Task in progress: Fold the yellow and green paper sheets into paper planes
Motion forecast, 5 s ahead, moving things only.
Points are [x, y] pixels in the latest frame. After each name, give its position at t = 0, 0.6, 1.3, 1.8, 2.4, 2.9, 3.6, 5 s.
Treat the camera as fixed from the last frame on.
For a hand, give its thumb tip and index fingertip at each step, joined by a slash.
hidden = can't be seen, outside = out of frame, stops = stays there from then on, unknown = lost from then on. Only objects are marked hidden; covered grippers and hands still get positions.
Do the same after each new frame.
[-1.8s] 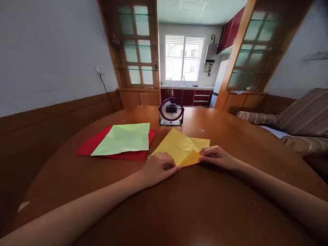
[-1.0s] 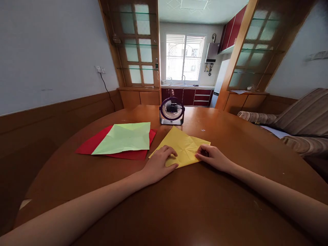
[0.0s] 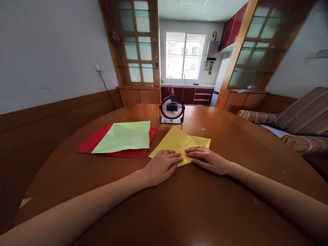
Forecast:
left hand: [177, 164]/[185, 161] [177, 164]/[184, 161] [178, 164]/[185, 162] [178, 163]/[184, 162] [179, 164]/[184, 151] [177, 161]/[183, 152] [178, 168]/[183, 153] [177, 165]/[175, 167]
right hand: [193, 162]/[184, 157] [192, 163]/[183, 156] [193, 162]/[184, 156] [193, 160]/[184, 156] [193, 161]/[184, 157] [193, 161]/[184, 157] [193, 161]/[184, 157] [199, 162]/[193, 164]

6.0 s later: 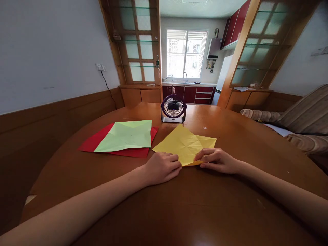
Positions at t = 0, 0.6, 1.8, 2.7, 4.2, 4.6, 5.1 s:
left hand: [181, 168]/[177, 169] [179, 166]/[183, 167] [179, 167]/[185, 165] [179, 170]/[188, 164] [179, 167]/[180, 170] [183, 165]/[188, 161] [191, 170]/[192, 163]
right hand: [202, 168]/[200, 171] [200, 151]/[206, 157] [195, 151]/[193, 147] [195, 150]/[189, 149] stops

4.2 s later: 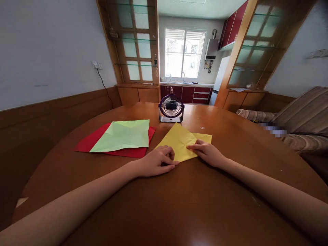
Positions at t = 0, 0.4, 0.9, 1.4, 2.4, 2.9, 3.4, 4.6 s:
left hand: [176, 166]/[177, 170] [180, 164]/[185, 161] [188, 169]/[189, 163] [190, 161]/[183, 167] [188, 163]/[183, 168] [188, 162]/[191, 163] [196, 171]/[198, 159] [215, 176]/[207, 153]
right hand: [192, 149]/[186, 148] [193, 149]/[186, 148] [193, 149]/[186, 148] [197, 147]/[192, 145] [203, 161]/[194, 161] [215, 158]/[208, 159] [217, 151]/[210, 152] [216, 154]/[210, 155]

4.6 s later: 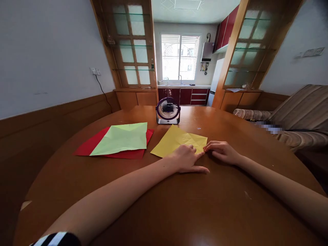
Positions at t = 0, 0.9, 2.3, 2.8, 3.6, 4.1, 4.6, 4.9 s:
yellow paper sheet: [178, 141] [180, 143] [182, 143] [182, 145] [180, 156] [184, 166] [180, 169] [181, 169]
left hand: [210, 174]/[203, 152] [179, 166]/[175, 168] [174, 156]/[172, 149] [177, 159]/[177, 158] [171, 155]/[173, 148] [172, 162]/[178, 158] [172, 159]/[177, 153] [172, 159]/[177, 151]
right hand: [211, 152]/[205, 154] [210, 156]/[202, 157] [204, 153]/[196, 154] [197, 146]/[189, 140] [192, 165]/[187, 165] [187, 143]/[186, 144] [184, 151]/[187, 143] [184, 150]/[189, 144]

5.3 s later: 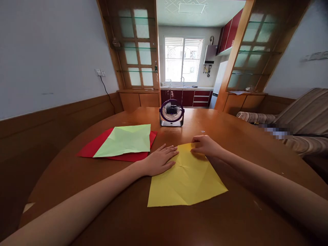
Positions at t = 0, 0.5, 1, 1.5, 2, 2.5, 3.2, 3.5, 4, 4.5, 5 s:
left hand: [176, 163]/[180, 153] [179, 159]/[180, 153] [178, 158]/[179, 151] [178, 159]/[184, 157] [178, 159]/[183, 156] [178, 159]/[183, 157] [178, 159]/[183, 153] [177, 159]/[182, 153] [177, 159]/[180, 154] [178, 159]/[185, 153] [179, 160]/[188, 156]
right hand: [192, 150]/[192, 147] [194, 152]/[189, 147] [195, 167]/[185, 159] [195, 168]/[184, 162] [195, 170]/[184, 165] stops

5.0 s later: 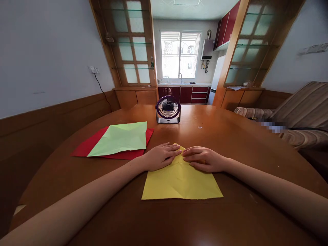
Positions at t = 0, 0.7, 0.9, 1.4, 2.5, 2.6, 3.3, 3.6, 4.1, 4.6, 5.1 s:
yellow paper sheet: [180, 174] [180, 173] [180, 173] [181, 173] [181, 173] [182, 174] [174, 165] [174, 165] [174, 164] stops
left hand: [175, 157]/[184, 152] [175, 158]/[185, 152] [176, 158]/[184, 152] [175, 158]/[184, 153] [186, 165]/[189, 154] [189, 170]/[191, 154] [180, 155]/[177, 143] [183, 156]/[179, 143] [185, 154]/[183, 144] [171, 145]/[171, 141] [164, 141]/[164, 139]
right hand: [192, 165]/[183, 162] [194, 166]/[181, 156] [195, 166]/[182, 156] [198, 168]/[184, 158] [212, 168]/[216, 173] [211, 167]/[216, 173] [200, 147]/[194, 148] [191, 149]/[186, 149] stops

